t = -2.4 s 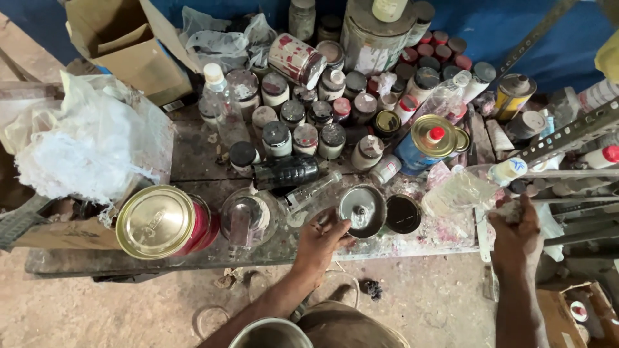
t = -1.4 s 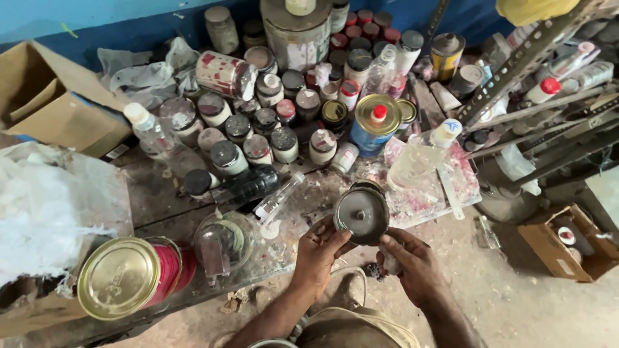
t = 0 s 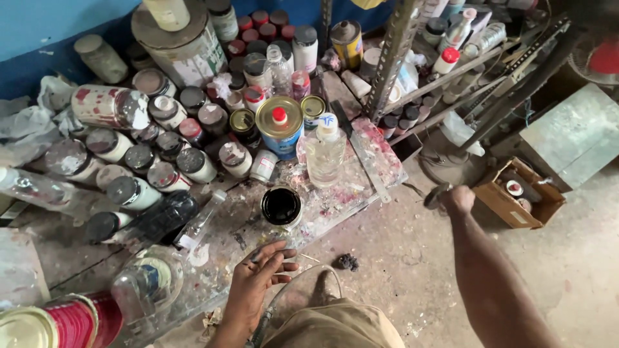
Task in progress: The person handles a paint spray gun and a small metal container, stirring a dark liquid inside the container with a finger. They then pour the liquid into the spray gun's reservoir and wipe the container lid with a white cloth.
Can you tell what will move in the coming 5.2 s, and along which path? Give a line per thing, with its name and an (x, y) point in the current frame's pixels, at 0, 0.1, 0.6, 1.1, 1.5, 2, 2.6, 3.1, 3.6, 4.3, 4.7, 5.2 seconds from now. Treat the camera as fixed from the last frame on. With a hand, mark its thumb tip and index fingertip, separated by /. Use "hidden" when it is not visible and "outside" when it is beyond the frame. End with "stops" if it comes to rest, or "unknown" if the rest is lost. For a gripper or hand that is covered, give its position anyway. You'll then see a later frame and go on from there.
round metal cup lid: (434, 197) (438, 195) (376, 229) (242, 273) (235, 275) (239, 279) (224, 277) (242, 281) (238, 280) (251, 284) (251, 293) (249, 298)
small stained white cloth: hidden hidden (413, 252) (293, 252) (244, 253) hidden hidden hidden (301, 227) (238, 267) hidden hidden
left hand: (278, 255)/(284, 244) (273, 256)/(279, 244) (277, 257)/(283, 249) (186, 263)/(241, 238) (193, 261)/(238, 237) (195, 265)/(245, 245) (184, 278)/(221, 241) (205, 271)/(244, 244) (188, 272)/(238, 245) (202, 261)/(252, 250) (205, 261)/(257, 255) (206, 261)/(259, 257)
right hand: (438, 192)/(446, 198) (445, 174)/(451, 188) (403, 235)/(398, 239) (288, 264)/(281, 239) (242, 263)/(243, 239) (248, 285)/(220, 268) (234, 296)/(226, 283) (278, 278)/(259, 269) (308, 218)/(300, 201) (239, 271)/(234, 258) (240, 285)/(214, 276) (234, 290)/(209, 279)

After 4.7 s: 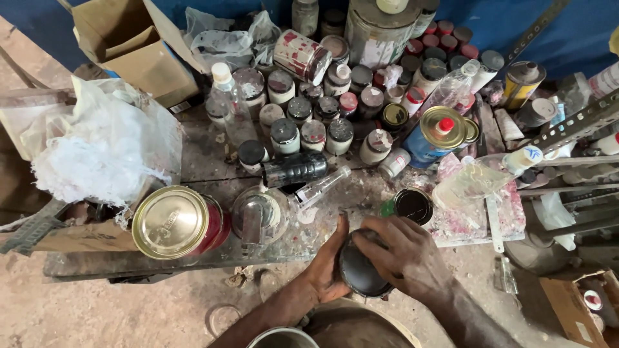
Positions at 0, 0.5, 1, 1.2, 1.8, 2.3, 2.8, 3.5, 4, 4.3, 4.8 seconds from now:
round metal cup lid: (368, 264) (367, 268) (368, 271) (370, 273) (367, 263) (369, 258) (365, 256) (364, 244) (374, 266) stops
left hand: (337, 216)/(382, 233) (340, 217)/(386, 236) (343, 219)/(392, 242) (347, 219)/(392, 243) (343, 222)/(383, 238) (356, 251)/(375, 222) (371, 262)/(371, 221) (383, 275)/(360, 215) (339, 222)/(391, 240) (342, 223)/(394, 241) (349, 235)/(388, 234)
right hand: (374, 253)/(360, 234) (370, 255)/(358, 235) (375, 267)/(357, 245) (377, 270)/(359, 250) (380, 258)/(369, 237) (384, 246)/(385, 240) (385, 246)/(388, 239) (377, 246)/(381, 236) (377, 240)/(377, 229) (380, 259)/(368, 240) (386, 253)/(374, 236)

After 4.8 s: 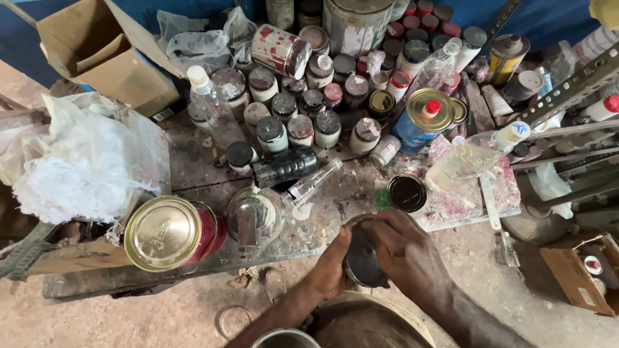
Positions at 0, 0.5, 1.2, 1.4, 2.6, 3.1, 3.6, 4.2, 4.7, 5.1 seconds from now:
round metal cup lid: (366, 255) (363, 249) (341, 234) (344, 238) (350, 236) (351, 236) (356, 244) (361, 242) (364, 255) (361, 244)
small stained white cloth: hidden (375, 242) (392, 294) (419, 246) (358, 250) (401, 233) hidden hidden hidden (361, 231)
left hand: (340, 226)/(380, 222) (356, 249)/(363, 214) (325, 226)/(348, 209) (295, 220)/(351, 199) (313, 223)/(349, 247) (309, 212)/(359, 202) (315, 218)/(362, 247) (324, 223)/(365, 212) (337, 212)/(373, 235) (332, 215)/(369, 210)
right hand: (379, 242)/(366, 225) (380, 243)/(382, 232) (391, 273)/(382, 267) (434, 248)/(415, 230) (372, 265)/(365, 256) (409, 243)/(406, 217) (358, 287)/(347, 274) (348, 269)/(347, 256) (376, 252)/(358, 232) (368, 247)/(364, 239)

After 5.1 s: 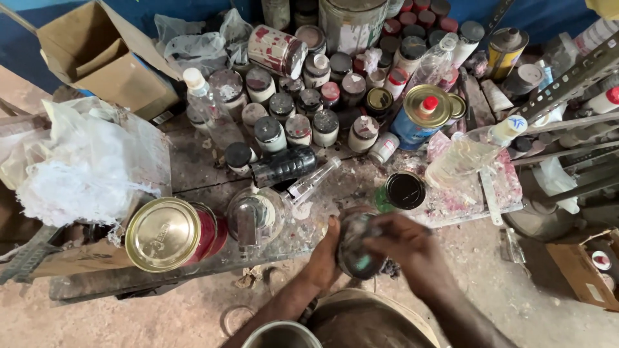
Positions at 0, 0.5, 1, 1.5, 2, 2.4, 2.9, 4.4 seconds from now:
round metal cup lid: (360, 246) (359, 250) (358, 251) (356, 252) (360, 254) (361, 264) (363, 270) (367, 270)
small stained white cloth: (360, 232) (404, 230) (382, 228) (388, 240) (385, 235) hidden hidden hidden
left hand: (330, 217)/(367, 210) (320, 212)/(371, 220) (322, 216)/(371, 220) (322, 218)/(367, 222) (326, 218)/(368, 226) (331, 213)/(385, 236) (338, 214)/(389, 242) (336, 229)/(390, 245)
right hand: (367, 248)/(363, 240) (400, 231)/(403, 218) (395, 234)/(391, 215) (403, 242)/(398, 232) (366, 238)/(365, 227) (361, 248)/(354, 233) (370, 261)/(350, 244) (379, 251)/(372, 237)

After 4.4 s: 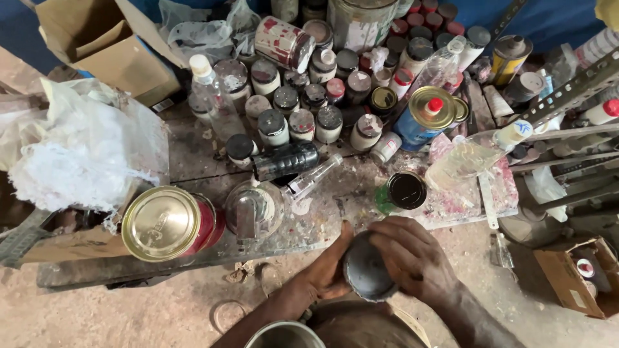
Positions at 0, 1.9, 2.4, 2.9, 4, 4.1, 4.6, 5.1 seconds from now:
round metal cup lid: (370, 266) (321, 212) (312, 193) stops
paint spray gun with cup: (284, 337) (330, 280) hidden hidden (573, 330) (571, 329) (557, 315) (595, 328)
clear plastic bottle with blue-marked white cap: (471, 159) (471, 159) (471, 159) (533, 133) (536, 236) (528, 235) (494, 174) (468, 163)
left hand: (341, 225)/(393, 242) (315, 205)/(310, 198) (476, 160)/(468, 112) (547, 147)/(553, 91) outside outside (524, 177)/(547, 133) (441, 175)/(425, 137)
right hand: (384, 248)/(377, 233) (354, 310)/(337, 292) unknown

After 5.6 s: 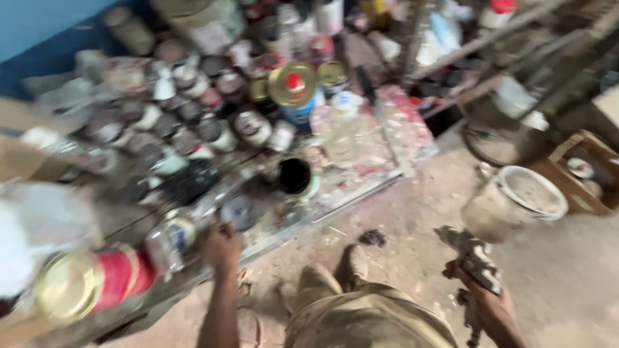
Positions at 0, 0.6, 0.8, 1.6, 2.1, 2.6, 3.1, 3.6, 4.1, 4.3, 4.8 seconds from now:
round metal cup lid: (238, 213) (332, 327) outside outside outside outside outside outside outside outside outside
paint spray gun with cup: (491, 232) (453, 235) (415, 278) outside outside outside outside outside outside outside outside
left hand: (230, 227)/(223, 228) (314, 296)/(326, 299) outside outside outside outside outside outside outside outside outside
right hand: (455, 272)/(453, 270) (432, 294)/(423, 284) (408, 337)/(384, 317) outside outside outside outside outside outside outside outside

